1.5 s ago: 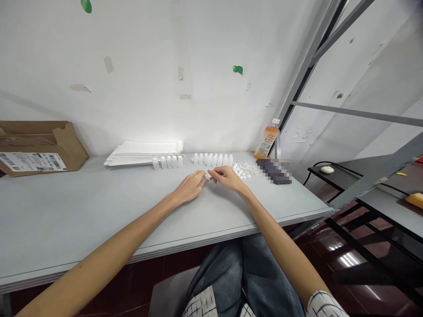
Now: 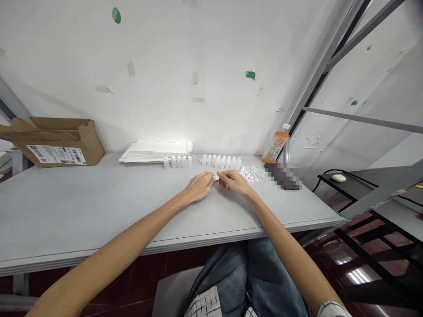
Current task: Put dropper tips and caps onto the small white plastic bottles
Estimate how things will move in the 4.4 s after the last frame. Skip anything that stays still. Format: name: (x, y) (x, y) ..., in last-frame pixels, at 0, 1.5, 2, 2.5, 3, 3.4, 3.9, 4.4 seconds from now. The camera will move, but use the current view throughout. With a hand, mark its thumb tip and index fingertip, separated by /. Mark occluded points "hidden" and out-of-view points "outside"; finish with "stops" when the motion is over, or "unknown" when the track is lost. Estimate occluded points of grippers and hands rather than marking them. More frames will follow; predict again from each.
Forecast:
small white plastic bottle: (214, 179) hidden hidden (215, 178) (205, 176) (208, 175) (211, 172) (212, 172)
left hand: (214, 180)/(213, 183) (218, 182)/(218, 185) (221, 183)/(221, 186) (224, 182)/(219, 183) (213, 161)/(210, 172) (211, 161)/(211, 173) (216, 172)/(214, 177) (216, 172)/(215, 178)
right hand: (216, 174)/(220, 184) (215, 174)/(222, 183) (215, 174)/(223, 183) (221, 167)/(224, 181) (213, 181)/(208, 176) (213, 174)/(212, 177) (224, 164)/(223, 166) (222, 166)/(223, 169)

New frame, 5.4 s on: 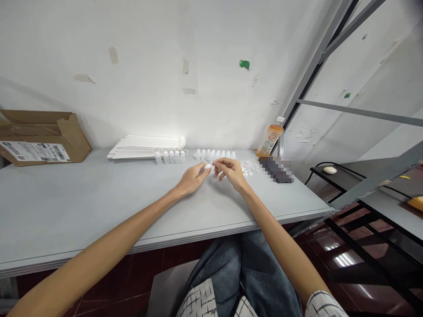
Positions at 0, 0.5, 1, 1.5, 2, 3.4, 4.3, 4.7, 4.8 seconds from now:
small white plastic bottle: (207, 167) (206, 169) (206, 170) (205, 173) (208, 169) (192, 158) (187, 157) stops
small white cap: (210, 166) (210, 167) (210, 168) (208, 172) (212, 167) (194, 153) (188, 151) stops
left hand: (210, 168)/(208, 175) (209, 169)/(207, 176) (210, 169)/(207, 177) (209, 172)/(209, 178) (209, 171)/(212, 169) (173, 134)/(173, 143) stops
right hand: (215, 163)/(215, 167) (215, 165)/(214, 169) (213, 167)/(211, 172) (209, 171)/(209, 178) (213, 166)/(211, 166) (198, 150)/(195, 152) (191, 148)/(190, 151) (195, 141)/(194, 143) (200, 142)/(199, 142)

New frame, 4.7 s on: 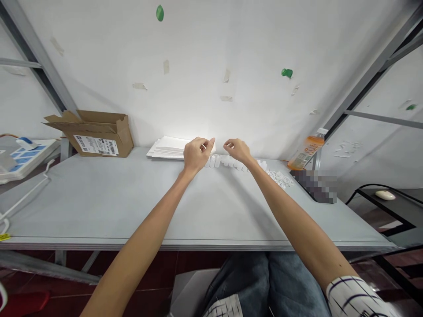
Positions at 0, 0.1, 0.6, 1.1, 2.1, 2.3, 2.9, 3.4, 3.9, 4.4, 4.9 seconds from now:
small white plastic bottle: hidden hidden hidden (232, 162) (236, 181) stops
thin translucent dropper tip: hidden hidden hidden hidden hidden hidden hidden (283, 166) (254, 170) (242, 177) (244, 181)
left hand: (215, 139)/(212, 150) (215, 139)/(212, 150) (218, 141)/(214, 153) (230, 163)/(230, 162) (238, 184)/(237, 180) (238, 183)/(237, 180) (238, 184)/(237, 181) (239, 185)/(237, 183) stops
right hand: (227, 147)/(225, 149) (231, 148)/(229, 148) (229, 157)/(227, 156) (236, 163)/(235, 163) (290, 179)/(286, 177) (290, 179)/(286, 177) (286, 174)/(281, 172) (285, 167)/(281, 166) (258, 172)/(254, 172) (247, 181)/(242, 179) (246, 182)/(242, 183)

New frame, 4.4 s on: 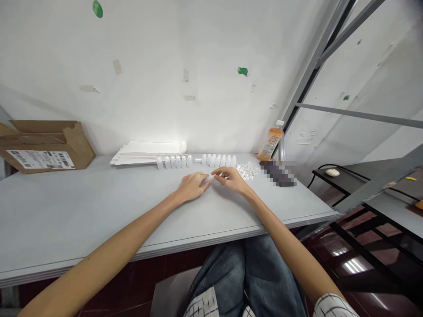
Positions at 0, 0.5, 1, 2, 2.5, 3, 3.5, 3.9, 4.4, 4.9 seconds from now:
left hand: (211, 182)/(209, 182) (211, 182)/(210, 183) (208, 175)/(211, 174) (210, 174)/(212, 176) (210, 176)/(214, 175) (207, 175)/(211, 171) (211, 174)/(213, 172) (212, 175)/(214, 175) (212, 179)/(211, 174) (209, 172)/(209, 166)

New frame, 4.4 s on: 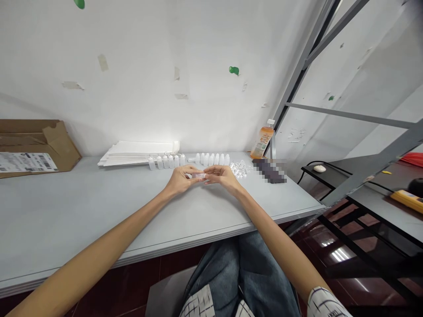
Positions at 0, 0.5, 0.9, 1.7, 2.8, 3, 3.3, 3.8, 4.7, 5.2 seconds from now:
right hand: (204, 176)/(204, 173) (204, 174)/(201, 172) (205, 174)/(204, 173) (208, 174)/(208, 171) (208, 172)/(208, 168) (207, 175)/(206, 173) (206, 176)/(206, 175) (209, 178)/(209, 176) (227, 165)/(224, 159) (241, 172)/(238, 172)

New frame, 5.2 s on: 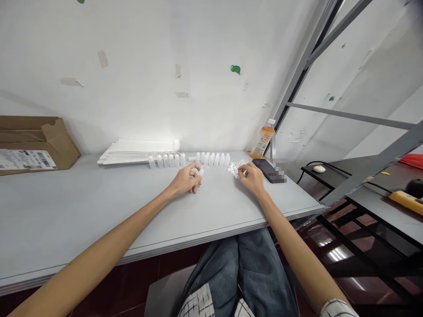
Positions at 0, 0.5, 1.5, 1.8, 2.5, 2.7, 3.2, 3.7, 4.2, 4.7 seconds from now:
small white cap: hidden (233, 177) (207, 170) (206, 174) (204, 174) (201, 173) (201, 169) (206, 166) stops
left hand: (201, 179)/(201, 172) (204, 174)/(202, 178) (201, 166)/(199, 173) (202, 168)/(199, 175) (202, 171)/(201, 177) (197, 167)/(197, 173) (198, 169)/(199, 173) (202, 165)/(203, 169) stops
right hand: (242, 171)/(239, 172) (232, 178)/(230, 179) (208, 170)/(208, 170) (205, 176)/(205, 174) (203, 173)/(211, 183) (200, 172)/(202, 174) (201, 166)/(210, 178) (206, 165)/(214, 174) (207, 166)/(210, 174) (205, 165)/(212, 177)

